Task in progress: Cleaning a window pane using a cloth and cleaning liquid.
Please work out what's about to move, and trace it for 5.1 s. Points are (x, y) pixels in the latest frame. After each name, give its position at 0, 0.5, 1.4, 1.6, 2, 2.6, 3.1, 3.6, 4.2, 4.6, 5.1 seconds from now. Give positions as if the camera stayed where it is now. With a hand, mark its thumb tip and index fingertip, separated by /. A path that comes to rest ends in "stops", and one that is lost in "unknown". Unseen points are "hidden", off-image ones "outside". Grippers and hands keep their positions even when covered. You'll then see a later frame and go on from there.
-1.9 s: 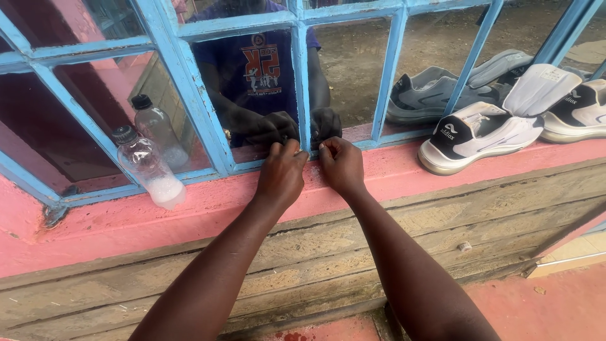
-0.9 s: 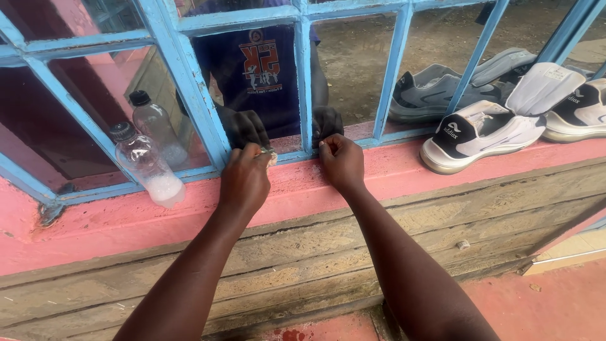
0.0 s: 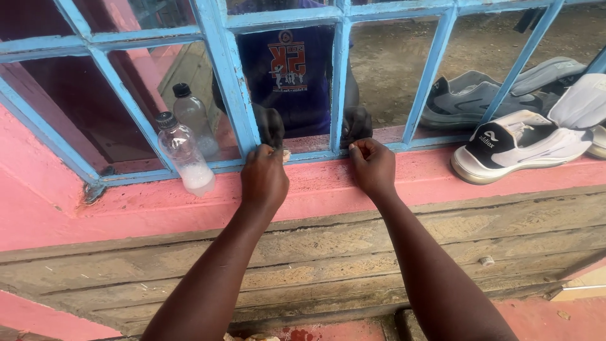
frayed beige cleaning cloth: (284, 156) (288, 156) (272, 157) (273, 153) (280, 149) (290, 144) (302, 147) (306, 136) (304, 110) (318, 134) (275, 37)
left hand: (277, 166)/(279, 151) (281, 164)/(284, 153) (270, 164)/(266, 154) (271, 160)/(269, 149) (276, 154)/(273, 143) (286, 149)/(285, 137) (298, 151)/(298, 139) (300, 141)/(301, 128) (299, 118)/(299, 103) (313, 143)/(314, 129) (262, 40)/(266, 16)

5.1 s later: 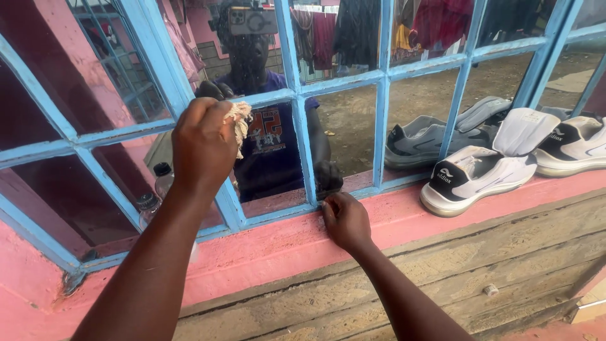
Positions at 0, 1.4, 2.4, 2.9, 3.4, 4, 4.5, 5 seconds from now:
frayed beige cleaning cloth: (238, 120) (221, 88) (220, 93) (214, 85) (206, 84) (207, 69) (208, 88) (214, 80)
left hand: (227, 124)/(228, 106) (213, 89)/(213, 76) (219, 106)/(223, 88) (219, 104)/(211, 89) (206, 106)/(205, 89) (203, 86)/(198, 77) (208, 107)/(200, 93) (216, 100)/(210, 92)
right hand: (325, 204)/(329, 204) (273, 95)/(278, 49) (279, 110)/(278, 66) (278, 109)/(281, 67) (293, 112)/(300, 74) (290, 118)/(304, 78) stops

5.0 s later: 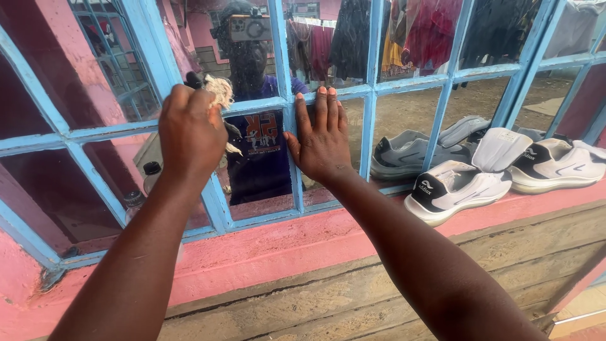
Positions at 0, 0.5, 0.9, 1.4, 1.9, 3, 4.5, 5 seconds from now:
frayed beige cleaning cloth: (218, 92) (231, 82) (249, 89) (246, 84) (249, 86) (281, 95) (196, 80) (186, 52)
left hand: (218, 110)/(213, 103) (232, 104)/(227, 91) (243, 106)/(242, 92) (245, 101)/(242, 88) (248, 102)/(242, 89) (276, 107)/(273, 92) (198, 98)/(190, 89) (187, 70)/(179, 63)
right hand: (287, 132)/(304, 94) (286, 131)/(304, 93) (287, 130)/(306, 92) (298, 124)/(304, 91) (302, 129)/(307, 95) (303, 137)/(309, 95) stops

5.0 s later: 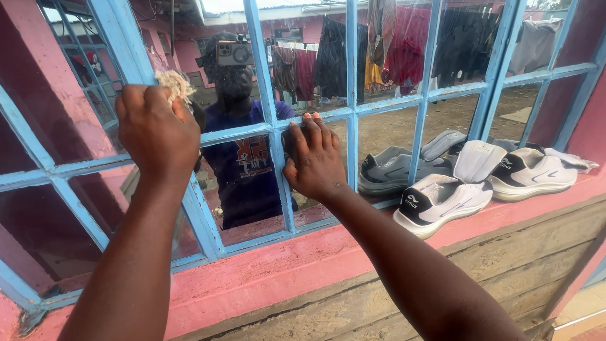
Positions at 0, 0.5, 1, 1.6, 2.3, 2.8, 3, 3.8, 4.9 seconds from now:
frayed beige cleaning cloth: (174, 87) (181, 71) (185, 81) (239, 69) (260, 101) (262, 112) (246, 98) (177, 111) (260, 171)
left hand: (176, 103)/(168, 97) (182, 88)/(175, 82) (185, 100)/(178, 93) (243, 80)/(233, 76) (265, 111)/(255, 100) (264, 125)/(254, 110) (250, 113)/(240, 103) (183, 123)/(167, 114) (260, 158)/(251, 153)
right hand: (291, 160)/(298, 120) (294, 159)/(298, 121) (294, 160)/(297, 121) (294, 159)/(300, 121) (296, 161)/(300, 122) (297, 161)/(301, 123) (298, 161)/(301, 124) (295, 161)/(300, 123) (291, 174)/(301, 127)

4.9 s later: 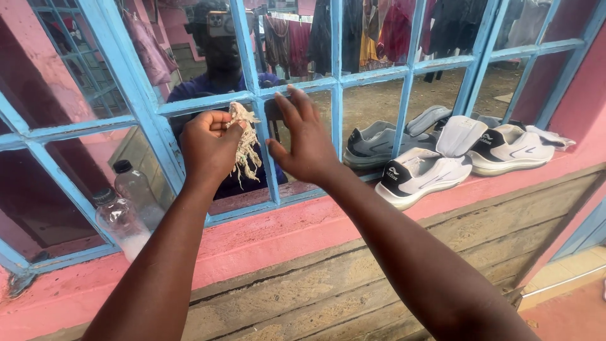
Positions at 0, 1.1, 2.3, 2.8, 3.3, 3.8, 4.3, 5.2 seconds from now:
frayed beige cleaning cloth: (243, 137) (255, 151) (267, 178) (269, 177) (263, 182) (288, 137) (308, 57) (313, 69)
left hand: (243, 124)/(234, 119) (246, 141)/(249, 135) (276, 166)/(271, 151) (270, 166)/(260, 142) (267, 158)/(267, 155) (268, 119)/(266, 119) (214, 70)/(193, 17) (214, 71)/(193, 18)
right hand: (275, 141)/(285, 92) (264, 163)/(265, 155) (274, 173)/(258, 144) (269, 187)/(267, 161) (274, 193)/(259, 162) (290, 152)/(283, 129) (317, 78)/(314, 52) (313, 86)/(311, 72)

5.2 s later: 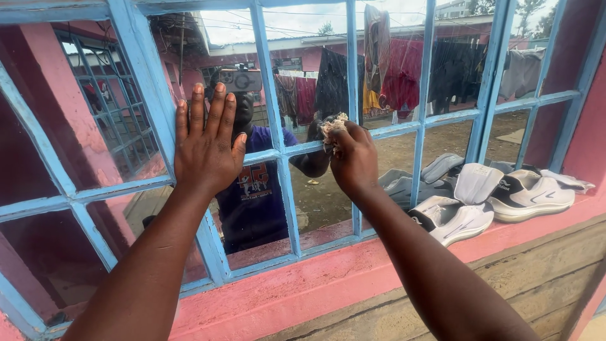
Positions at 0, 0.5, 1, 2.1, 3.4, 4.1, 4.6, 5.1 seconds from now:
frayed beige cleaning cloth: (333, 131) (313, 134) (306, 135) (308, 126) (307, 128) (333, 117) (339, 119) (328, 122)
right hand: (334, 146)/(332, 133) (307, 157)/(305, 140) (305, 161)/(304, 141) (303, 150)/(302, 129) (308, 140)/(300, 134) (341, 131)/(333, 118) (342, 132)/(336, 119) (327, 137)/(323, 128)

